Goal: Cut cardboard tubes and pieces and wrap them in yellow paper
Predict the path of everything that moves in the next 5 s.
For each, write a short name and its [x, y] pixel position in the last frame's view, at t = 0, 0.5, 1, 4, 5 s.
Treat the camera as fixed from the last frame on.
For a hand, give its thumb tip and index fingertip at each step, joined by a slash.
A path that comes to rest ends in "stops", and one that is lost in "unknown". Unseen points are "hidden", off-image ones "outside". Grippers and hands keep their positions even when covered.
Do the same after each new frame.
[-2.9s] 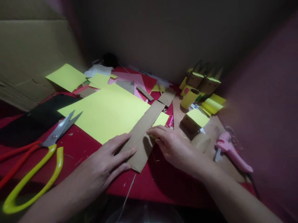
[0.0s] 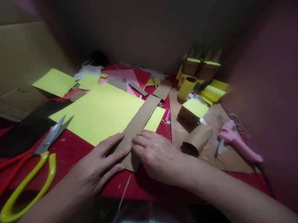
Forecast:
L-shaped brown cardboard piece: [137, 128] [135, 125] [137, 122] [140, 118] [138, 122]
left hand: [119, 165]/[131, 148] [121, 162]/[137, 145] [119, 159]/[135, 140] [148, 101]/[145, 99] unknown
right hand: [138, 154]/[135, 156] [130, 145]/[125, 142] [129, 151]/[126, 139] [122, 148]/[122, 143] [128, 146]/[125, 136]

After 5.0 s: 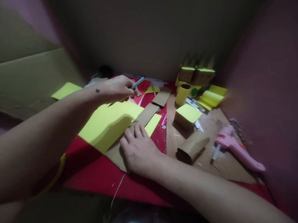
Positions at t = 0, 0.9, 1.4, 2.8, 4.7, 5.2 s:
L-shaped brown cardboard piece: [135, 127] [133, 132] [133, 133] [134, 135] [128, 139] [132, 141]
light blue pen: hidden [112, 151] [111, 150] [111, 149] [74, 141] [77, 118]
right hand: [124, 150]/[123, 141] [129, 144]/[124, 143] [133, 151]/[124, 140] [150, 145]/[125, 140] [130, 147]/[126, 145] [131, 140]/[134, 129]

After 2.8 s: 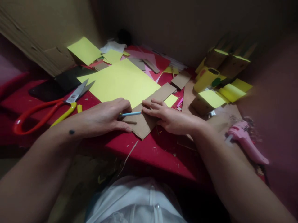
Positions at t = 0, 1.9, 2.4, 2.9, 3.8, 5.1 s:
L-shaped brown cardboard piece: [149, 108] [143, 110] [145, 114] [147, 112] stops
light blue pen: [126, 115] [98, 92] [108, 65] [122, 28] [153, 68] [131, 90]
left hand: [132, 127]/[127, 117] [112, 95]/[112, 96] unknown
right hand: [163, 121]/[139, 110] [145, 116]/[141, 115] [145, 112]/[148, 103] [140, 114]/[157, 94] [139, 113]/[157, 90] [139, 112]/[156, 95]

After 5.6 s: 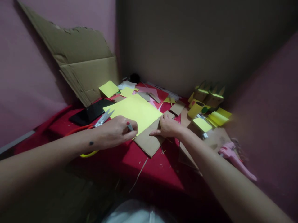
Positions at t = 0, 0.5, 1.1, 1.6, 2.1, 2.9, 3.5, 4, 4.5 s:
L-shaped brown cardboard piece: [154, 131] [153, 131] [152, 131] [152, 131] [153, 131] [151, 132] [156, 126] [139, 107] [128, 83]
light blue pen: [131, 129] [125, 115] [157, 102] [158, 104] [140, 116] [138, 113] [156, 101] stops
left hand: [138, 134]/[132, 139] [136, 122]/[131, 128] [164, 107]/[162, 109] [161, 108]/[161, 111] [147, 121]/[144, 124] [135, 115]/[145, 112] [155, 102]/[152, 101] [141, 93]/[138, 97] [138, 98]/[133, 98]
right hand: [148, 134]/[159, 120] [148, 134]/[159, 119] [147, 135]/[159, 118] [147, 135]/[160, 117] [147, 134]/[159, 119] [145, 133]/[152, 121] [142, 148]/[146, 134] [155, 136]/[159, 123] [179, 127]/[176, 131]

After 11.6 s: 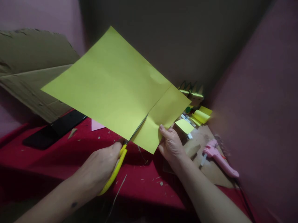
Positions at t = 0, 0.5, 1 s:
large yellow paper sheet: [116, 92] [113, 93] [107, 91]

